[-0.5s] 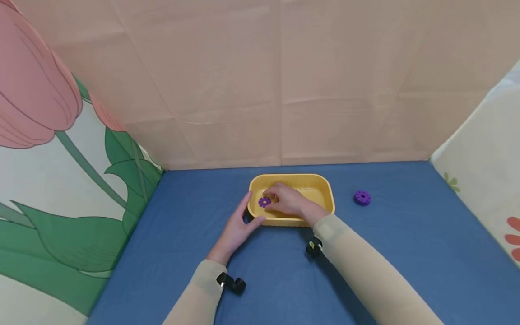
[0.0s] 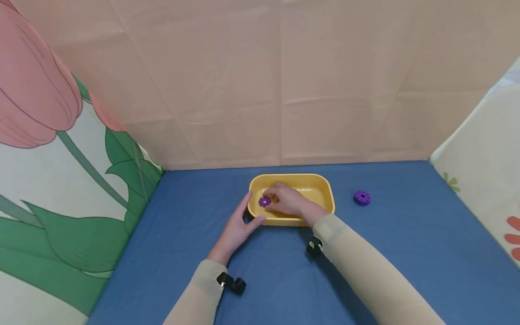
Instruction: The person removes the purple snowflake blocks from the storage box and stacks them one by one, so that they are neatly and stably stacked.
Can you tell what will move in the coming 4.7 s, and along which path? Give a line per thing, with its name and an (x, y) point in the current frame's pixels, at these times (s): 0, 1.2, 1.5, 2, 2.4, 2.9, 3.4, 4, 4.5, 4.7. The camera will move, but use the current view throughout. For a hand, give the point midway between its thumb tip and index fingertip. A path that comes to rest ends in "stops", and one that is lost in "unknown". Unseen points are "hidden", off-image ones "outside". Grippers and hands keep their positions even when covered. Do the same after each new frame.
purple snowflake block: (264, 201) (265, 203) (266, 202) (266, 202) (266, 202) (267, 200) (276, 190) (310, 181) (341, 177) (352, 179)
right hand: (273, 202) (275, 204) (276, 203) (275, 203) (274, 203) (277, 203) (285, 192) (319, 183) (351, 178) (362, 180)

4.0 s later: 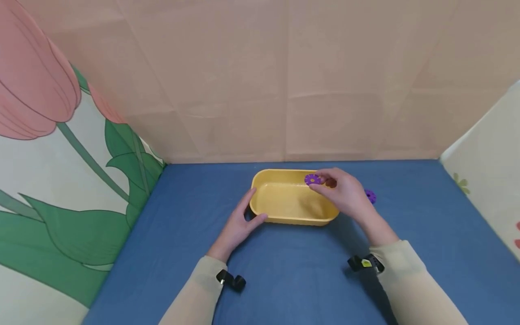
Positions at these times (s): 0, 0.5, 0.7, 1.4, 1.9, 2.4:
purple snowflake block: (314, 180) (346, 175) (358, 178) (371, 188) (371, 192) (368, 194)
right hand: (323, 182) (357, 177) (368, 179) (382, 189) (381, 194) (380, 196)

